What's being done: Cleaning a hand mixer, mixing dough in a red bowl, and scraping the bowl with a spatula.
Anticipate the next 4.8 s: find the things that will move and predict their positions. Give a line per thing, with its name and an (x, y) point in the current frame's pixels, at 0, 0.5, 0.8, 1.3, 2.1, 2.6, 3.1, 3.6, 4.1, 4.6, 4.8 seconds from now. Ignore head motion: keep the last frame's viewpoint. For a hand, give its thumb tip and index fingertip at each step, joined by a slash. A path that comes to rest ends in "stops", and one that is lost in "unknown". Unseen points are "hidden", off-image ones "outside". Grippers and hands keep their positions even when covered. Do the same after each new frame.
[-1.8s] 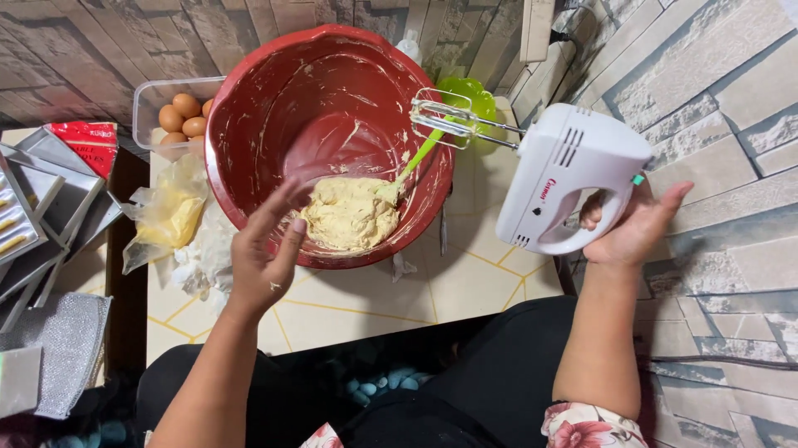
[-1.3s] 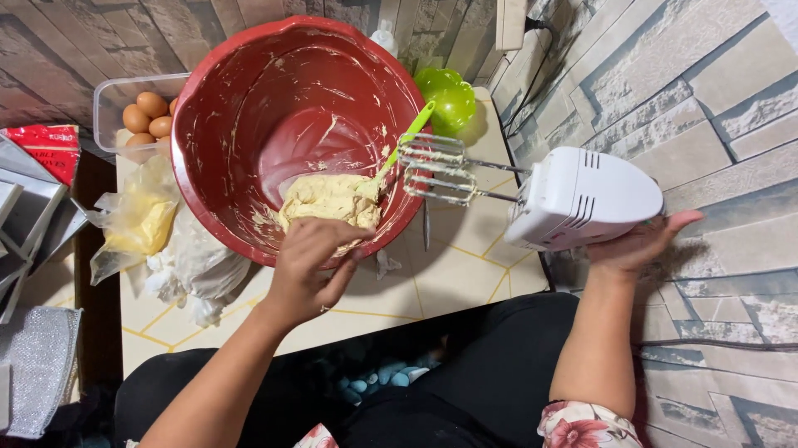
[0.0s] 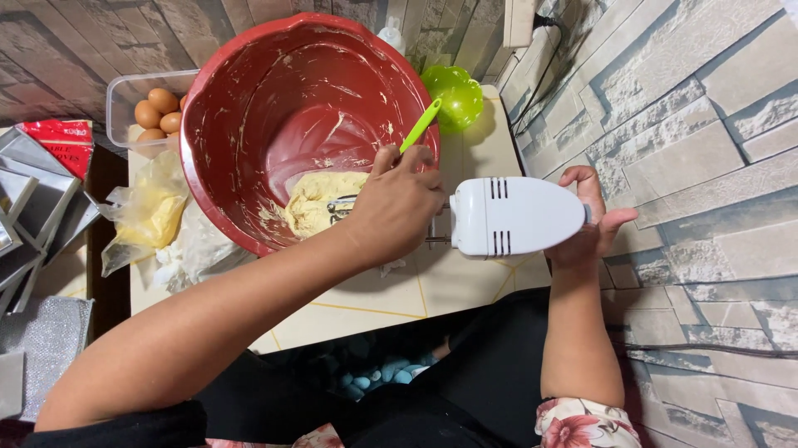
white hand mixer: (516, 217) (515, 207) (524, 181) (514, 177) (477, 162) (476, 114) (554, 159) (587, 160) (575, 165) (556, 168) (536, 175)
metal beater: hidden hidden (401, 137) (402, 128) (398, 159) (373, 159) stops
metal beater: (365, 214) (395, 226) (394, 165) (390, 154) (390, 172) (366, 139) (427, 120) (461, 115) (447, 124) (429, 131) (411, 150)
left hand: (437, 203)/(431, 210) (399, 178)/(412, 134) (329, 193)/(337, 158) (287, 200)/(294, 172) (241, 186)/(247, 154) (223, 186)/(223, 155) (349, 160)/(358, 130) (377, 278)/(393, 248) (366, 254)/(363, 258) (378, 292)/(394, 261) (417, 246)/(437, 225)
right hand: (641, 214)/(569, 183) (639, 201)/(574, 180) (601, 186)/(581, 171) (600, 183)/(569, 171) (519, 140)/(542, 123) (553, 51)/(549, 77) (662, 157)/(618, 167) (702, 182)/(649, 158) (688, 181)/(634, 173) (668, 178)/(618, 162) (655, 182)/(603, 181)

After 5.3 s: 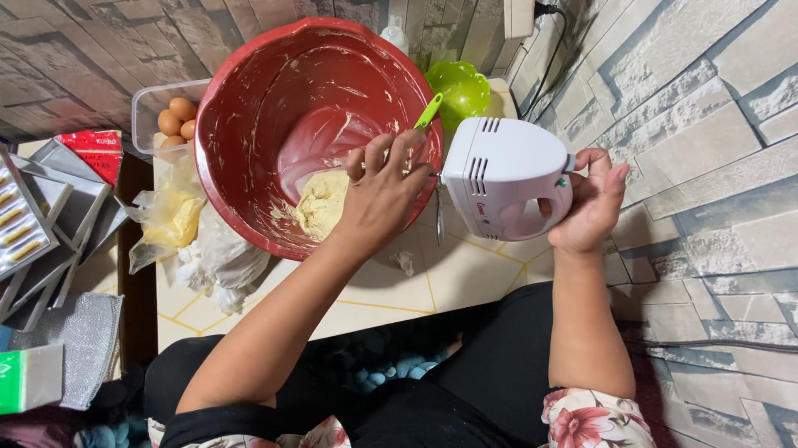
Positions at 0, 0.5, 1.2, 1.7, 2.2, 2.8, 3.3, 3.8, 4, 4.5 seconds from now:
white hand mixer: (505, 177) (491, 180) (486, 187) (488, 190) (507, 179) (525, 197) (518, 194) (485, 211) (488, 214) (483, 201)
metal beater: (389, 167) (376, 171) (356, 143) (359, 143) (331, 130) (359, 173) (361, 180) (343, 190) (345, 190) (348, 155)
left hand: (422, 179)/(420, 176) (386, 176)/(399, 180) (390, 157)/(399, 161) (392, 158)/(397, 160) (324, 137)/(338, 144) (363, 177)/(376, 181) (382, 181)/(388, 179) (390, 188)/(398, 194) (392, 193)/(404, 196) (389, 162)/(403, 169)
right hand: (629, 167)/(583, 167) (612, 169)/(573, 170) (566, 171)/(507, 173) (577, 179)/(515, 174) (610, 186)/(541, 169) (575, 207)/(553, 182) (540, 213)/(554, 193) (498, 226)/(510, 204) (506, 222)/(517, 211) (500, 217)/(506, 210)

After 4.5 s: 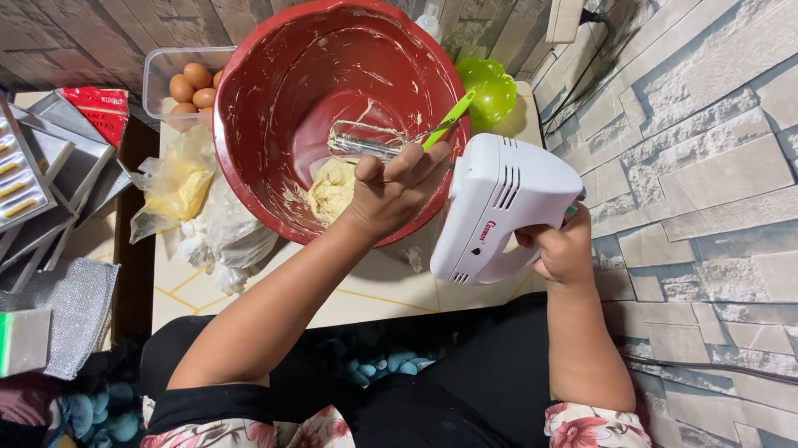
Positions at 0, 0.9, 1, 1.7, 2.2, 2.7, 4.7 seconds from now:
white hand mixer: (505, 205) (565, 168) (560, 168) (560, 162) (540, 175) (541, 176) (538, 182)
metal beater: (406, 146) (411, 144) (414, 144) (410, 123) (390, 125) (392, 146) (400, 141)
metal beater: (377, 144) (471, 83) (467, 87) (466, 80) (431, 104) (431, 104) (417, 118)
left hand: (423, 157)/(436, 165) (406, 152)/(413, 128) (413, 144)/(419, 132) (409, 127)/(416, 139) (421, 142)/(428, 152) (421, 154)/(429, 160) (437, 166)/(465, 142)
right hand: (521, 224)/(528, 217) (565, 199)/(574, 192) (562, 200)/(570, 194) (563, 198)/(572, 189) (548, 207)/(557, 203) (544, 209)/(560, 194) (547, 204)/(563, 202)

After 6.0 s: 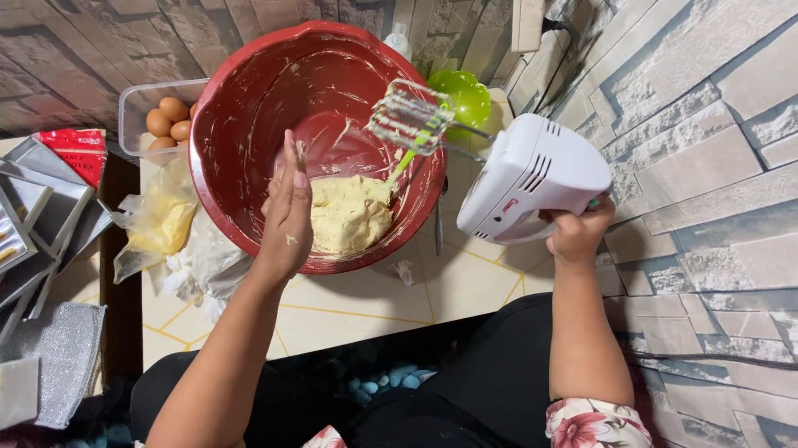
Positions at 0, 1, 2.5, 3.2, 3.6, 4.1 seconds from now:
white hand mixer: (532, 177) (507, 154) stops
metal beater: (411, 131) (452, 106) (452, 113) stops
metal beater: (425, 107) (462, 96) (457, 104) stops
small crumpled tissue: (403, 271) (403, 271) (397, 271) (363, 223) (385, 199) (364, 218)
left hand: (299, 174)/(286, 131) (242, 188)/(295, 167) (270, 197)/(319, 177) (319, 220)/(342, 196) (308, 216)/(338, 190) (332, 226)/(380, 211)
right hand: (548, 209)/(556, 202) (520, 171)/(532, 155) (408, 287)/(410, 284) (376, 235)/(376, 229) (401, 214)/(396, 207) (384, 232)/(377, 228)

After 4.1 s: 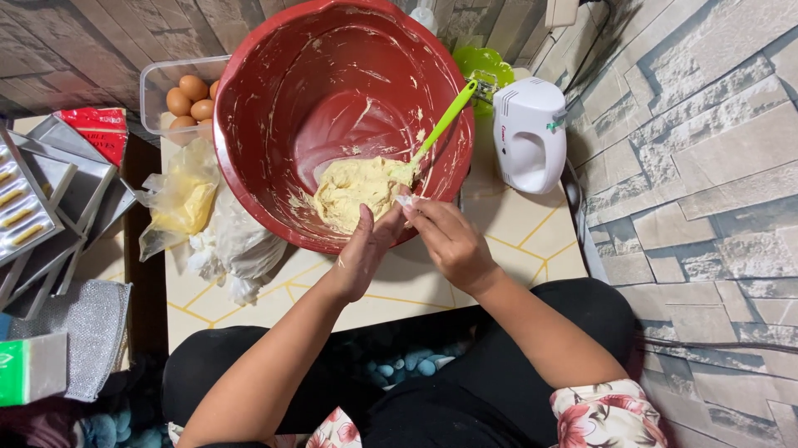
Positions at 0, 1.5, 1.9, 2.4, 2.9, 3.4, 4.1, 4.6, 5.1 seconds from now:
small crumpled tissue: (405, 198) (235, 323) (204, 297) hidden hidden hidden hidden hidden hidden
green and white tissue pack: (27, 368) (27, 368) (27, 368) (27, 368) (6, 370) (45, 351) (400, 250) (449, 282) (443, 273)
white tissue sheet: hidden hidden hidden hidden hidden hidden (399, 223) (477, 253) (480, 263)
left hand: (361, 209)/(407, 195) (17, 238)/(26, 190) (118, 218)/(97, 186) (55, 310)/(11, 318) (34, 324)/(4, 357) (44, 351)/(7, 382) (396, 292)/(375, 256) (440, 313)/(439, 305) (444, 310)/(423, 277)
right hand: (415, 215)/(407, 211) (262, 326)/(253, 329) (253, 310)/(224, 308) (393, 303)/(375, 298) (407, 293)/(391, 287) (404, 293)/(390, 287) (440, 268)/(445, 207) (489, 238)/(492, 244) (484, 253)/(486, 240)

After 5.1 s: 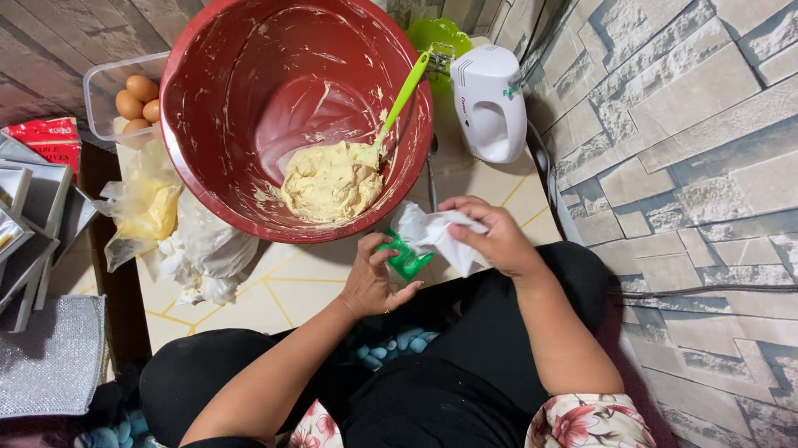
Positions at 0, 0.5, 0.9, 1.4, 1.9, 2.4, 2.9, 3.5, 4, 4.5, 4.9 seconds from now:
green and white tissue pack: (407, 249) (392, 254) (380, 250) stops
white tissue sheet: (449, 236) (420, 231) (405, 203) (378, 195) (388, 201) (338, 239) (419, 172) (408, 172) (372, 208) (347, 263) (378, 208)
left hand: (420, 287)/(394, 256) (391, 260)/(367, 216) (403, 217)/(399, 211) (393, 211)/(404, 197) (390, 196)/(376, 199) (379, 195)/(350, 153) (356, 177)/(372, 151) (360, 190)/(423, 187) (353, 185)/(399, 166) (339, 183)/(373, 161) (407, 222)/(396, 181)
right hand: (452, 226)/(453, 213) (425, 241)/(427, 231) (424, 188)/(425, 161) (391, 203)/(376, 180) (396, 195)/(392, 185) (351, 247)/(328, 227) (422, 172)/(415, 169) (411, 188)/(414, 181) (387, 218)/(377, 190) (352, 271)/(338, 230) (381, 233)/(367, 186)

